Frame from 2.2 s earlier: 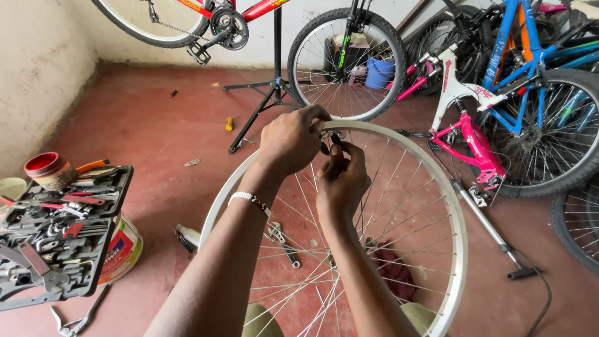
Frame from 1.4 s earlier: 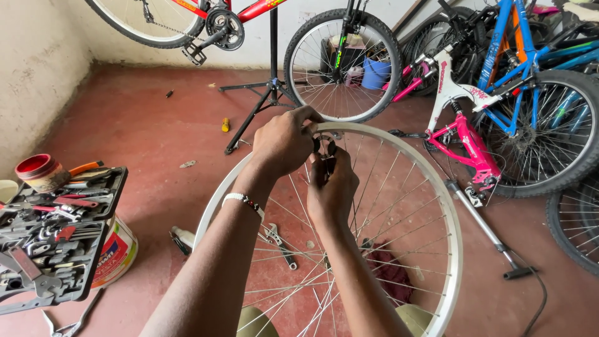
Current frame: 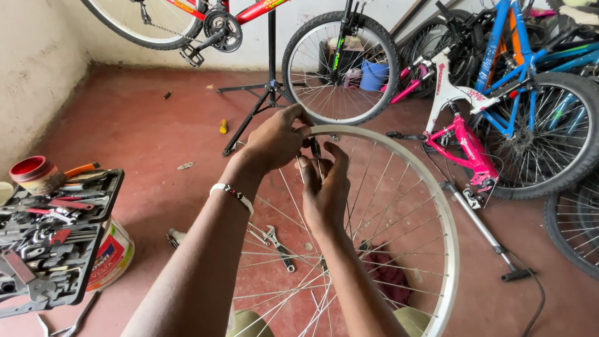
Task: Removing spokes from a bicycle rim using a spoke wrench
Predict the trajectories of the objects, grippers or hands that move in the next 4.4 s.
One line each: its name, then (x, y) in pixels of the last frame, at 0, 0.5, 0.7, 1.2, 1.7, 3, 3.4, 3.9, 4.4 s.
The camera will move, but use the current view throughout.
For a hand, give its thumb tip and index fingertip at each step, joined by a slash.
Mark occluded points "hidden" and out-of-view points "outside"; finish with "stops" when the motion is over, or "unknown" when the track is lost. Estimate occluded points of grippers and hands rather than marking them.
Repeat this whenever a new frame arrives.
small round black and silver spoke wrench: (314, 148) (318, 146) (318, 146) (311, 145) (314, 147) (311, 149) (297, 149) (295, 149) (303, 145)
left hand: (308, 126)/(311, 128) (307, 125)/(313, 124) (305, 123)/(313, 125) (308, 128)/(314, 128) (301, 126)/(310, 128) (298, 129)/(305, 125) (295, 130)/(301, 126) (294, 129)/(301, 126) (293, 125)/(280, 111)
right hand: (301, 159)/(322, 147) (327, 148)/(312, 150) (323, 148)/(312, 144) (323, 140)/(304, 148) (322, 150)/(307, 160) (307, 154)/(313, 140) (298, 164)/(294, 162) (291, 159)/(297, 149) (310, 141)/(298, 152)

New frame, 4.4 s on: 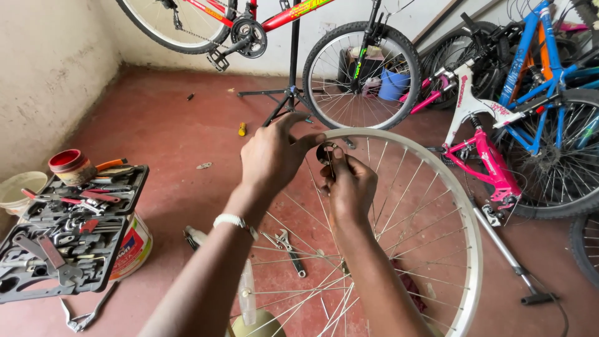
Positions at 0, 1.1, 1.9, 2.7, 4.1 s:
small round black and silver spoke wrench: (328, 153) (372, 156) (372, 158) (368, 160) (365, 157)
left hand: (320, 132)/(306, 119) (365, 138)/(364, 139) (357, 137)/(360, 135) (354, 138)/(358, 139) (351, 143)/(356, 143)
right hand: (335, 149)/(323, 159) (383, 154)/(358, 162) (357, 152)/(354, 175) (378, 152)/(374, 162) (372, 157)/(351, 174)

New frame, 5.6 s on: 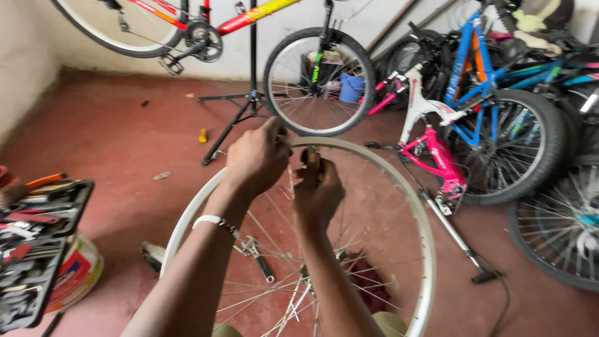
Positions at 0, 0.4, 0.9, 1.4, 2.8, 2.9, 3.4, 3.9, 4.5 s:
small round black and silver spoke wrench: (311, 157) (311, 157) (310, 158) (310, 159) (317, 166) (324, 162) (297, 159) (296, 163) (298, 157)
right hand: (315, 154)/(309, 163) (321, 160)/(322, 157) (301, 165)/(321, 158) (300, 166)/(322, 159) (325, 157)/(311, 170) (333, 160)/(323, 168) (292, 168)/(298, 160) (294, 175)/(296, 167) (297, 162)/(297, 160)

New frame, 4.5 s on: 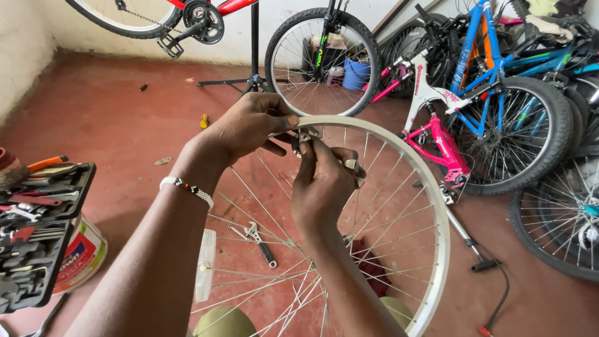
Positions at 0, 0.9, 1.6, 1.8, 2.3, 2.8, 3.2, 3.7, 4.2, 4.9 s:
small round black and silver spoke wrench: (304, 139) (298, 139) (299, 143) (299, 143) (295, 141) (295, 147) (294, 144) (296, 149) (290, 146) (287, 147)
left hand: (293, 123)/(296, 126) (295, 125)/(295, 126) (292, 127)/(291, 122) (289, 127)/(290, 122) (283, 129)/(284, 126) (287, 125)/(288, 119) (285, 128)/(285, 125) (286, 129)/(283, 124) (284, 127)/(286, 127) (278, 128)/(283, 128)
right hand: (304, 144)/(304, 142) (288, 149)/(295, 145) (283, 154)/(310, 146) (286, 154)/(307, 149) (293, 148)/(297, 158) (285, 156)/(301, 158) (295, 152)/(297, 167) (287, 156)/(296, 155) (267, 155)/(295, 153) (296, 153)/(293, 161)

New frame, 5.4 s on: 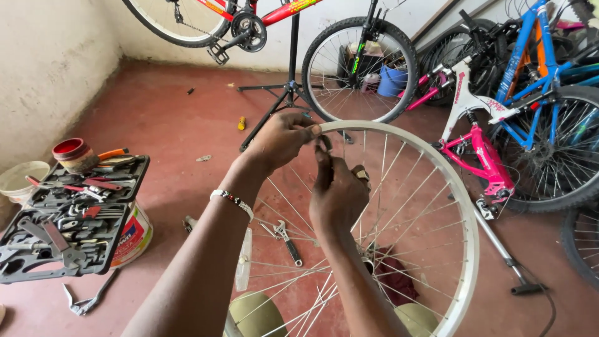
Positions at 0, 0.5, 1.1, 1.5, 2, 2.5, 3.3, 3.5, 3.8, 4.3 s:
silver spoked bicycle wheel without tire: (348, 251) (347, 250) (346, 249) (349, 250) (326, 248) (357, 249) (348, 251) stops
small round black and silver spoke wrench: (323, 144) (322, 148) (320, 148) (322, 140) (349, 138) (377, 140) (359, 139) (358, 138) (358, 140) (353, 142)
left hand: (318, 129)/(317, 128) (313, 129)/(314, 128) (314, 127)/(316, 130) (319, 125)/(320, 122) (268, 147)/(275, 147) (352, 115)/(334, 134) (339, 108)/(316, 143) (335, 111)/(316, 143) (331, 113)/(316, 144) (318, 129)/(329, 122)
right hand: (319, 156)/(323, 165) (329, 159)/(324, 168) (325, 152)/(322, 156) (318, 144)/(321, 148) (346, 145)/(344, 154) (371, 143)/(374, 141) (348, 141)/(367, 136) (366, 138)/(355, 140) (342, 143)/(368, 140) (364, 143)/(358, 148)

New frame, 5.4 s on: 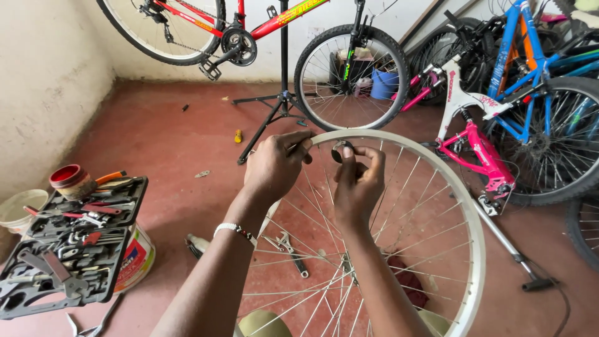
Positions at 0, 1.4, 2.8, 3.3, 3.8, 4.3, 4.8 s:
small round black and silver spoke wrench: (342, 152) (338, 153) (334, 151) (332, 152) (332, 153) (328, 152) (341, 147)
left hand: (309, 141)/(312, 135) (304, 142)/(309, 136) (305, 144)/(304, 137) (304, 146)/(304, 139) (301, 146)/(301, 138) (299, 146)/(300, 137) (310, 134)/(312, 128)
right hand: (349, 149)/(351, 150) (345, 152)/(345, 150) (350, 151)/(325, 166) (328, 156)/(335, 155) (353, 144)/(324, 158) (326, 157)/(329, 153) (356, 141)/(335, 151)

